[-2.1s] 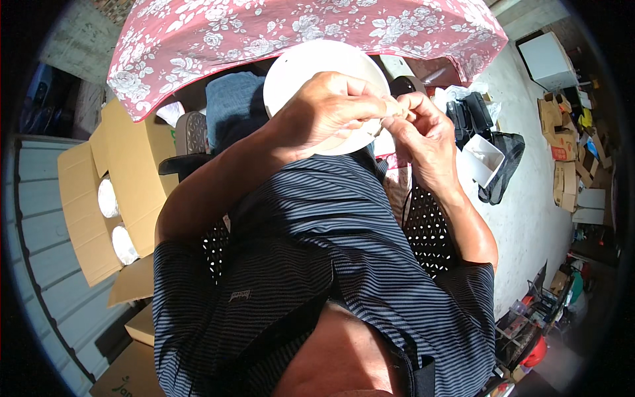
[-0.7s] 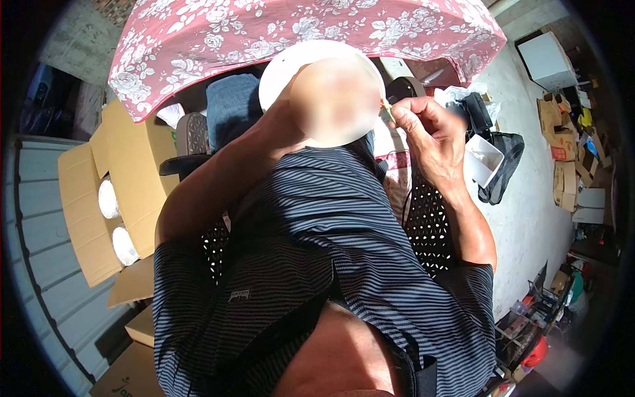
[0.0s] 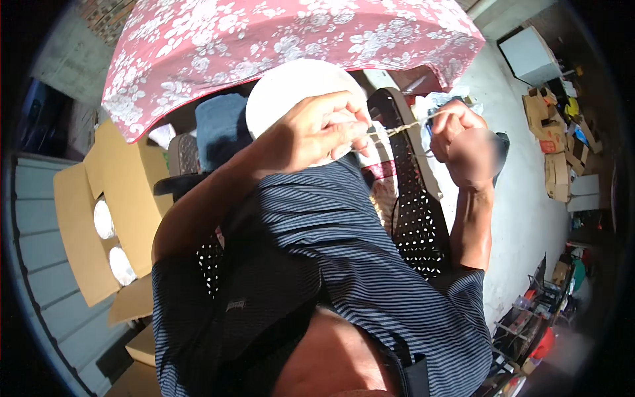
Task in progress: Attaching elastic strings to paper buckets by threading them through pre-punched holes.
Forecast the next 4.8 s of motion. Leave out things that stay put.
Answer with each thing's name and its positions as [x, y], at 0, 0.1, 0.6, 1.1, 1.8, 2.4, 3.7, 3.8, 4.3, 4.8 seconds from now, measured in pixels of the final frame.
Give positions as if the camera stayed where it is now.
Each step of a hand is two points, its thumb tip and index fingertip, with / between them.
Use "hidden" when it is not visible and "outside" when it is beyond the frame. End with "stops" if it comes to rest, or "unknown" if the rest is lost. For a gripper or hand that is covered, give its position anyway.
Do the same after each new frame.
orange paper bucket: [298, 94] [300, 94] [311, 86] [322, 113] [280, 148] [252, 132] [284, 119] [285, 120] [292, 106] [271, 97]
tan elastic string: [402, 128] [409, 125] [429, 119] [412, 100] [378, 145] [293, 199] [291, 173] [295, 173] [305, 171] [301, 169]
left hand: [362, 126]/[371, 121] [379, 138]/[390, 120] [361, 128]/[362, 124] [267, 144]/[283, 143] [315, 187]/[303, 178] [276, 117]/[304, 116] [282, 109]/[289, 107] [282, 110]/[288, 110] [291, 120]/[298, 119] [292, 139]/[299, 108]
right hand: [451, 120]/[434, 131] [452, 117]/[433, 127] [518, 134]/[501, 133] [485, 86]/[471, 89] [469, 75]/[452, 61] [300, 116]/[288, 109] [314, 130]/[296, 83] [312, 133]/[295, 99] [303, 121]/[301, 123] [326, 86]/[319, 90]

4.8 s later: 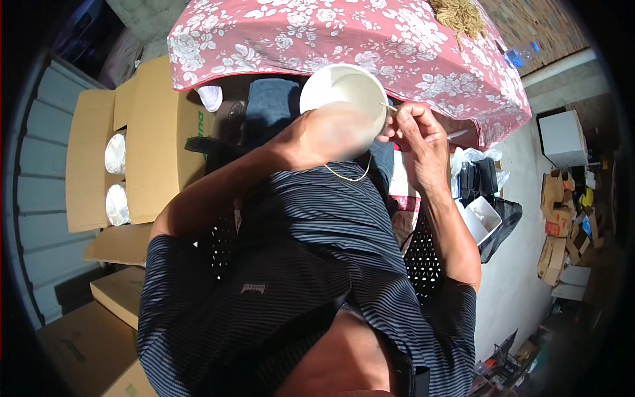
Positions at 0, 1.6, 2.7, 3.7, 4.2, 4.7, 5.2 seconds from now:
orange paper bucket: [344, 102] [373, 89] [372, 121] [359, 119] [359, 119] [354, 118] [350, 129]
tan elastic string: [349, 179] [355, 160] [405, 127] [382, 137] [381, 133] [378, 135] [369, 141]
left hand: [348, 148]/[364, 122] [341, 106]/[343, 82] [352, 137]/[363, 110] [354, 147]/[354, 140] [357, 146]/[356, 141] [358, 153]/[362, 142] [356, 146]/[362, 138]
right hand: [400, 114]/[390, 114] [336, 202]/[330, 203] [409, 129]/[405, 129] [386, 143]/[391, 142] [386, 140]/[390, 139] [381, 140]/[384, 141] [371, 149]/[376, 147]

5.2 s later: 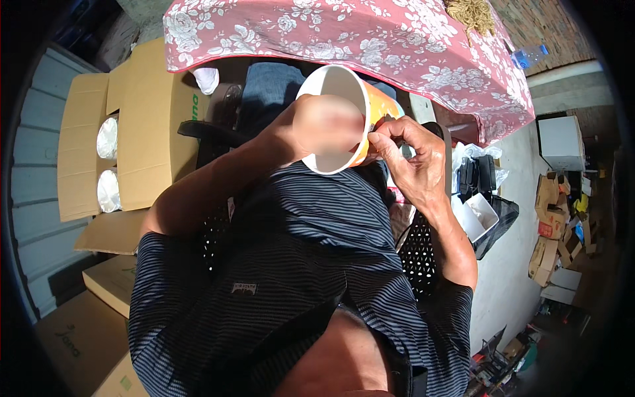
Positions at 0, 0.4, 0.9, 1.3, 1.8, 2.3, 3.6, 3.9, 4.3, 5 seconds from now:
orange paper bucket: [352, 117] [352, 120] [349, 122] [350, 122] [347, 113] [309, 136] [334, 147] [338, 148] [341, 147] [346, 145]
tan elastic string: [372, 130] [367, 135] [365, 134] [363, 135] [365, 125] [362, 166] [379, 162] [387, 161] [394, 149] [391, 150]
left hand: [358, 135]/[365, 127] [355, 142]/[356, 150] [351, 151]/[366, 139] [350, 145]/[353, 148] [329, 111]/[332, 114] [381, 74]/[370, 77] [380, 88]/[359, 99] [387, 93]/[376, 97] [386, 90]/[381, 92] [380, 97]/[385, 83]
right hand: [374, 138]/[379, 136] [369, 143]/[375, 141] [370, 142]/[375, 140] [367, 143]/[372, 141] [382, 127]/[373, 142] [381, 111]/[379, 128] [373, 120]/[381, 105] [380, 108]/[380, 103] [395, 113]/[390, 115] [394, 111]/[393, 113]

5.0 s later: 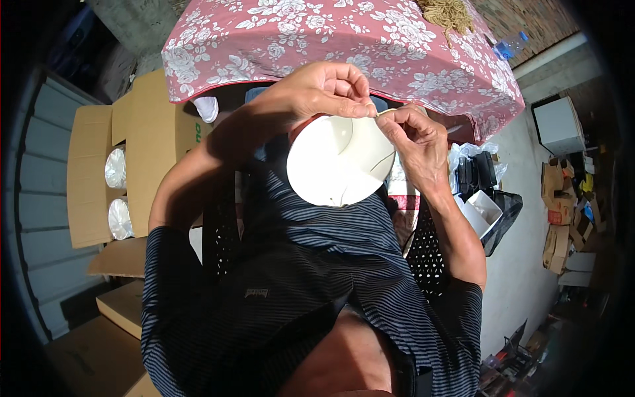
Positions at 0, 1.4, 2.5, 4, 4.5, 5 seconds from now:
right hand: [382, 122]/[381, 124] [373, 117]/[374, 117] [369, 115]/[376, 111] [372, 113]/[375, 115] [376, 114]/[380, 111] [378, 127]/[381, 121]

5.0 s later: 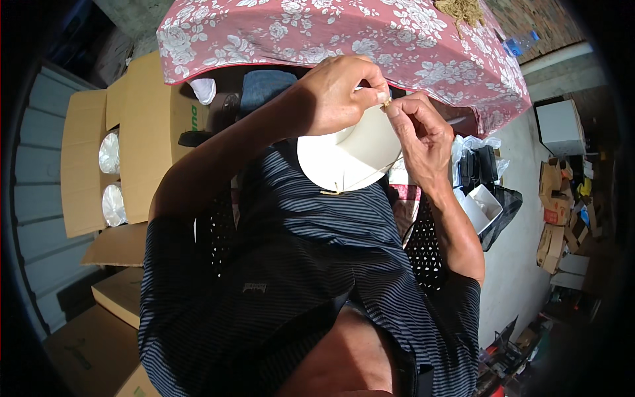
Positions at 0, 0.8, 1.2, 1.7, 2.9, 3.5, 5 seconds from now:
orange paper bucket: [347, 146] [348, 143] [347, 143] [363, 128] [334, 62] hidden hidden
tan elastic string: [393, 159] [397, 163] [400, 161] [386, 114] hidden hidden hidden
left hand: [378, 96]/[375, 94] [376, 89]/[378, 86] [369, 89]/[377, 90] [365, 93]/[371, 87] [294, 65]/[301, 57] [260, 5]/outside outside
right hand: [385, 114]/[388, 108] [394, 112]/[390, 120] [407, 110]/[400, 118] [405, 135]/[396, 143] [365, 157]/[365, 116] unknown

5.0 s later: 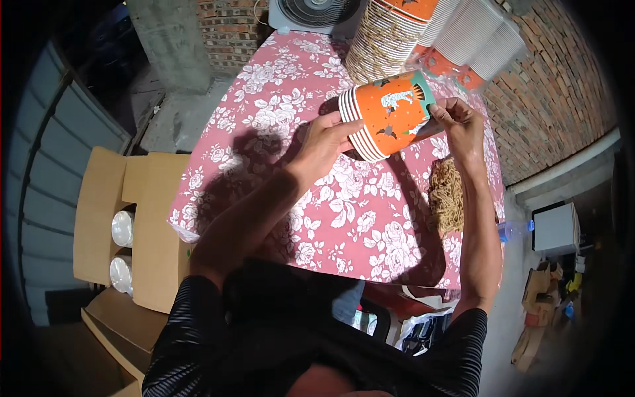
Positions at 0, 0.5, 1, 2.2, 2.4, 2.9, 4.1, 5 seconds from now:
short stack of orange paper buckets: [372, 121] [381, 118] [378, 107] stops
orange paper bucket: [397, 111] [454, 108] [400, 169] [377, 203] [377, 204] [375, 205] [351, 222] [280, 332]
left hand: [360, 121]/[364, 116] [363, 113]/[366, 108] [314, 114]/[311, 96] [354, 258]/[367, 249] [360, 256]/[368, 250] [360, 258]/[367, 252] [347, 263]/[374, 248] [272, 323]/[292, 314]
right hand: [434, 105]/[432, 109] [496, 116]/[495, 113] [432, 210]/[424, 212] [467, 196]/[467, 199] [469, 198]/[471, 201] [473, 194]/[471, 200] [406, 305]/[405, 308] [321, 350]/[316, 343]

